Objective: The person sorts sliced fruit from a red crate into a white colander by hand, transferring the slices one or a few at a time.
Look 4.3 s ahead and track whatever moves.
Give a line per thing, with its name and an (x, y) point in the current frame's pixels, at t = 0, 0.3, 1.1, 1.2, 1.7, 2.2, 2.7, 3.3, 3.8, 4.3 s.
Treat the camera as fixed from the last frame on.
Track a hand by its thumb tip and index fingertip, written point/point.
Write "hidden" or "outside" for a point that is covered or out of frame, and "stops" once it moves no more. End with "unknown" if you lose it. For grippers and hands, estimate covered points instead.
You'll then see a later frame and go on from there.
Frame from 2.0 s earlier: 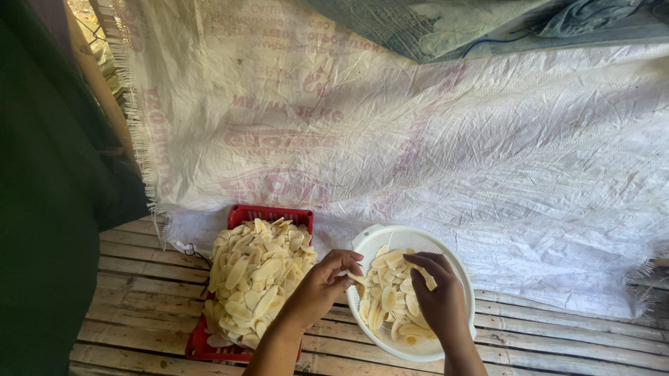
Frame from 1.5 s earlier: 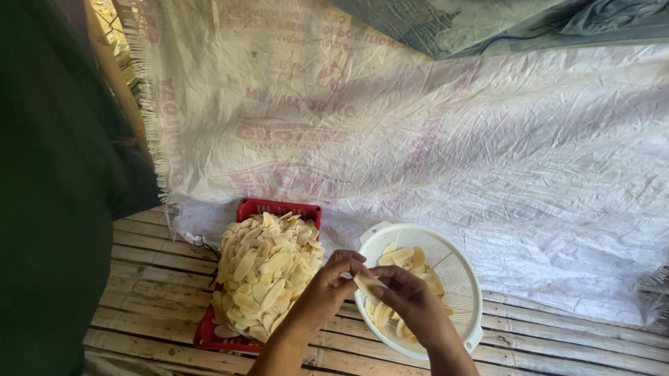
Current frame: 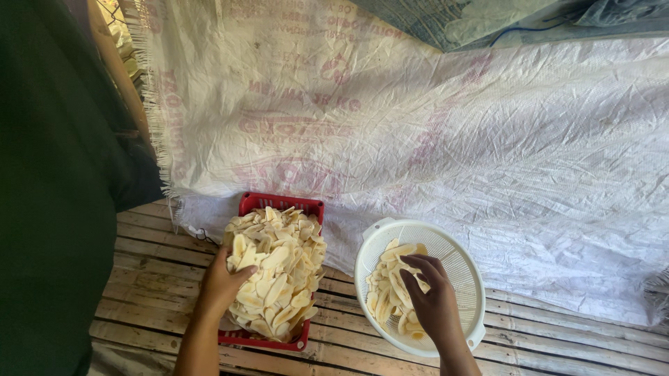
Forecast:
handful of banana slices: (252, 261) (237, 267) (249, 267) (251, 267) (256, 264) (265, 254) (272, 260) (286, 269) (288, 267) (296, 262)
left hand: (254, 268)/(242, 253) (221, 253)/(228, 251) (222, 254)/(240, 243) (227, 257)/(241, 244) (239, 265)/(247, 245) (277, 275)/(272, 251) (275, 277)/(273, 235) (285, 288)/(287, 247) (282, 280)/(283, 234) (293, 270)/(289, 239)
right hand: (402, 274)/(402, 259) (392, 279)/(390, 264) (278, 278)/(270, 254) (280, 271)/(267, 255) (390, 249)/(387, 222) (293, 281)/(288, 257) (367, 243)/(360, 228) (317, 264)/(312, 244) (403, 242)/(397, 229) (310, 293)/(313, 271)

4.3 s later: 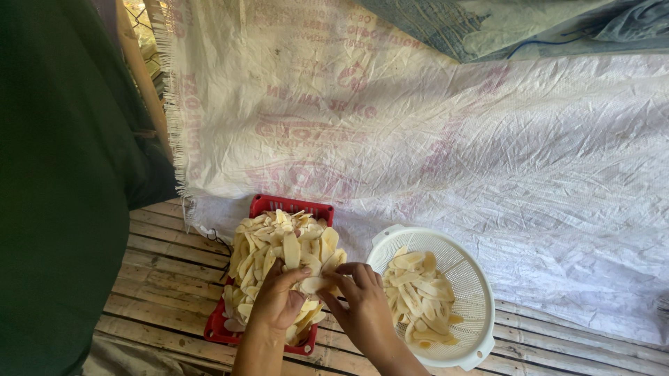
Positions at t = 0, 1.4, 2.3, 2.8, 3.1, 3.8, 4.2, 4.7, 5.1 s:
handful of banana slices: (310, 263) (282, 255) (275, 255) (284, 253) (285, 251) (297, 253) (314, 255) (320, 262) (318, 258)
banana slice: hidden hidden (317, 254) (405, 242) (444, 247) hidden hidden hidden hidden
left hand: (304, 272)/(301, 241) (277, 263)/(278, 245) (261, 262)/(258, 233) (271, 257)/(269, 232) (272, 256)/(274, 233) (288, 258)/(286, 234) (312, 265)/(304, 242) (314, 269)/(310, 244) (317, 271)/(311, 240)
right hand: (322, 295)/(326, 274) (308, 282)/(298, 268) (312, 262)/(307, 250) (408, 249)/(401, 232) (442, 250)/(440, 240) (467, 249)/(463, 248) (335, 301)/(333, 274) (360, 275)/(352, 267) (425, 254)/(429, 239)

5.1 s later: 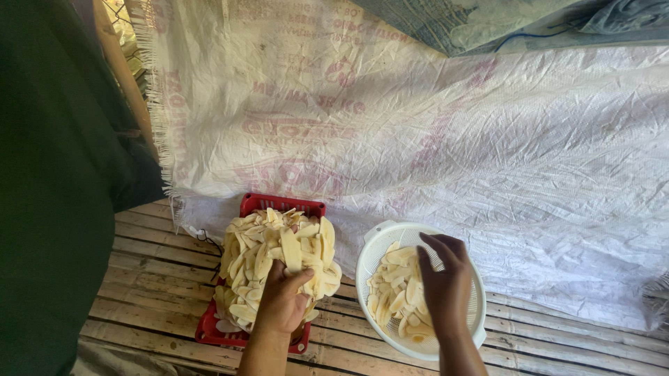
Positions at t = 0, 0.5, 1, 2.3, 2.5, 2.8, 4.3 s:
handful of banana slices: (310, 258) (320, 264) (329, 270) (321, 261) (313, 258) (332, 267) (331, 263)
banana slice: hidden hidden hidden (359, 279) (404, 252) hidden hidden
left hand: (309, 271)/(303, 240) (317, 279)/(315, 261) (319, 281)/(324, 253) (308, 264)/(316, 235) (302, 265)/(305, 229) (321, 276)/(329, 248) (336, 287)/(331, 240)
right hand: (418, 250)/(421, 236) (357, 256)/(351, 242) (397, 249)/(388, 238) (375, 281)/(380, 273) (410, 261)/(414, 251) (364, 275)/(360, 256) (343, 284)/(351, 272)

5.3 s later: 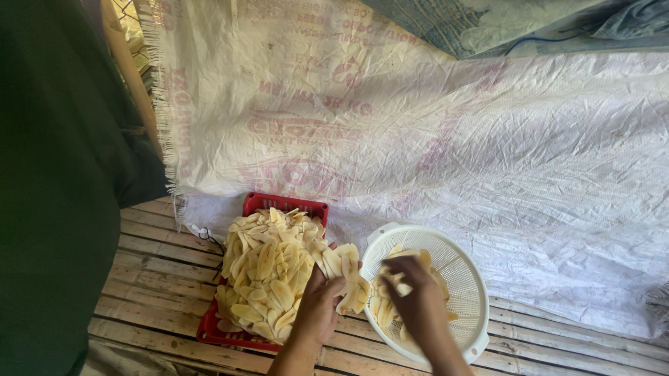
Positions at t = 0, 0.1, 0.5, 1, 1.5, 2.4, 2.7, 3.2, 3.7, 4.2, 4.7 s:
handful of banana slices: (343, 273) (338, 266) (347, 274) (343, 265) (342, 267) (338, 258) (336, 264) (355, 286) (354, 283) (353, 291) (353, 282)
banana slice: hidden hidden hidden hidden hidden (352, 288) (421, 260) hidden hidden hidden hidden
banana slice: hidden hidden hidden hidden hidden hidden hidden hidden (367, 266) (381, 265) hidden
left hand: (342, 280)/(336, 249) (346, 277)/(340, 251) (343, 272)/(345, 252) (335, 266)/(345, 253) (336, 265)/(348, 254) (334, 264)/(336, 239) (330, 271)/(331, 239) (347, 287)/(358, 264) (346, 277)/(359, 258) (348, 280)/(357, 257) (341, 280)/(349, 253)
right hand: (381, 281)/(382, 261) (357, 292)/(357, 269) (377, 275)/(374, 260) (357, 287)/(360, 270) (360, 296)/(368, 288) (359, 287)/(365, 282) (426, 269)/(429, 252) (376, 283)/(366, 268) (409, 257)/(406, 244) (395, 269)/(391, 251) (370, 309)/(361, 288)

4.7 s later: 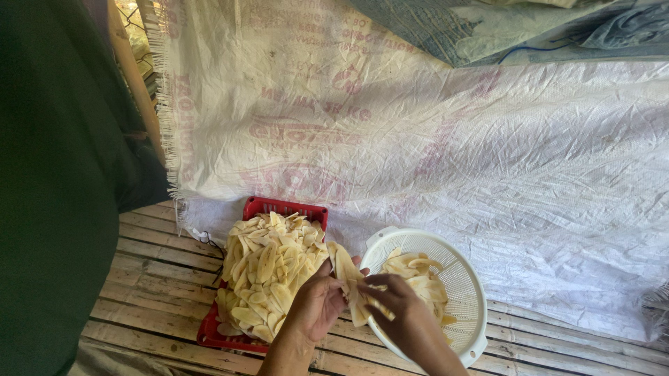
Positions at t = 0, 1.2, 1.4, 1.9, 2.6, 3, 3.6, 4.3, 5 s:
handful of banana slices: (349, 283) (358, 289) (368, 305) (338, 270) (378, 265) (371, 266) (361, 269) (356, 266) (355, 282)
banana slice: hidden hidden hidden hidden (407, 263) (409, 265) (395, 267) hidden hidden
left hand: (337, 281)/(346, 255) (345, 272)/(361, 266) (356, 276)/(373, 273) (327, 259)/(341, 250) (392, 281)/(386, 253) (385, 284)/(379, 254) (368, 284)/(368, 262) (357, 282)/(355, 250) (345, 297)/(350, 257)
right hand: (366, 310)/(358, 289) (402, 264)/(402, 250) (364, 284)/(365, 265) (411, 283)/(411, 279) (432, 253)/(430, 252) (438, 255)/(437, 252) (413, 265)/(409, 250) (367, 299)/(367, 275) (450, 254)/(450, 244)

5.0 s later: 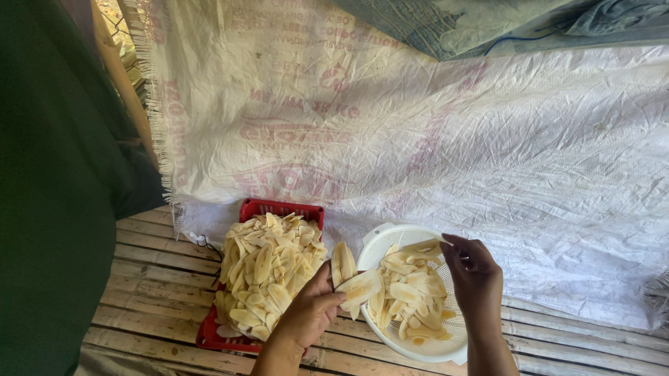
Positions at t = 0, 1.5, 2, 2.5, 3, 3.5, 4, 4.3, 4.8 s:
handful of banana slices: (352, 280) (365, 266) (367, 256) (368, 271) (370, 275) (375, 276) (367, 280) (376, 288) (369, 280)
banana slice: hidden hidden hidden (387, 258) (387, 262) (382, 265) (416, 254) hidden hidden
left hand: (342, 295)/(346, 256) (365, 292)/(361, 253) (373, 291)/(365, 257) (361, 275)/(368, 259) (371, 282)/(374, 264) (384, 292)/(385, 272) (359, 278)/(366, 266) (366, 283)/(377, 275) (359, 279)/(365, 269)
right hand: (446, 249)/(445, 239) (372, 295)/(370, 277) (371, 276)/(377, 266) (394, 270)/(391, 264) (396, 279)/(393, 272) (389, 286)/(386, 280) (427, 265)/(436, 257) (380, 286)/(386, 270) (375, 292)/(380, 290)

